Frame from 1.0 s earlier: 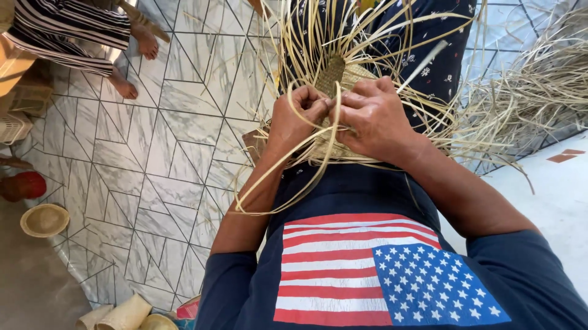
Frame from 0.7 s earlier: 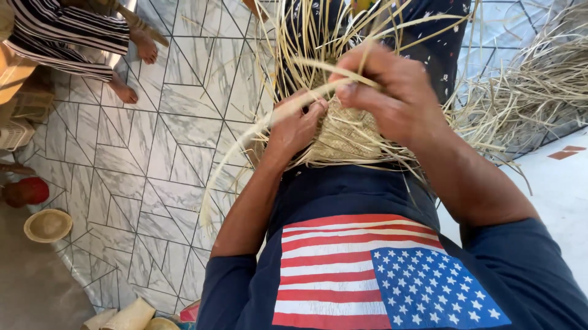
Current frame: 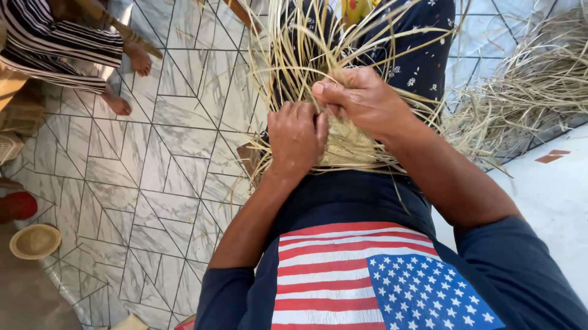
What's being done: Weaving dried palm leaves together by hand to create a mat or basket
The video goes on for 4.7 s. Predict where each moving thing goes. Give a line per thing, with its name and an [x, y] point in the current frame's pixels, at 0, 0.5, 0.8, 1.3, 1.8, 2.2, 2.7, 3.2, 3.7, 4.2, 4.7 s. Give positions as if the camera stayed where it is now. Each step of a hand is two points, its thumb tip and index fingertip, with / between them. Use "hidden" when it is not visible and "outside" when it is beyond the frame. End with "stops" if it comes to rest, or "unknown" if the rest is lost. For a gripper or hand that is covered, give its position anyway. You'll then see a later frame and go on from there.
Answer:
partly woven palm-leaf basket: [340, 124] [336, 119] [335, 121] [328, 119] [328, 118] [331, 116] [339, 116] [331, 122] [330, 121] [334, 115] [338, 123]
left hand: [327, 114]/[317, 115] [317, 108]/[310, 116] [315, 111]/[309, 119] [317, 105]/[312, 110] [321, 107]/[315, 114] [318, 100]/[317, 106] [327, 102]/[315, 109] [318, 105]/[321, 97] [321, 95]/[314, 105] [321, 100]/[319, 95] [327, 107]/[320, 108]
right hand: [319, 89]/[322, 105] [328, 84]/[337, 72] [310, 84]/[322, 79] [318, 127]/[330, 112] [327, 125]/[334, 120] [334, 113]/[352, 107] [332, 92]/[334, 107] [327, 120]/[337, 115] [334, 94]/[331, 93] [401, 89]/[401, 62] [569, 128]/outside

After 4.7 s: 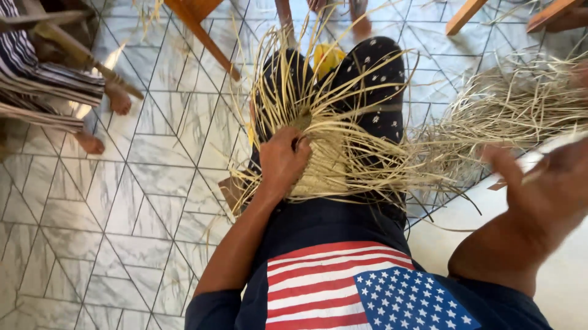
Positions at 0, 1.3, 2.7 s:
left hand: [305, 140]/[298, 141] [307, 137]/[304, 131] [264, 126]/[253, 135]
right hand: [492, 154]/[551, 105] [311, 190]/[308, 157] [325, 153]/[322, 144]

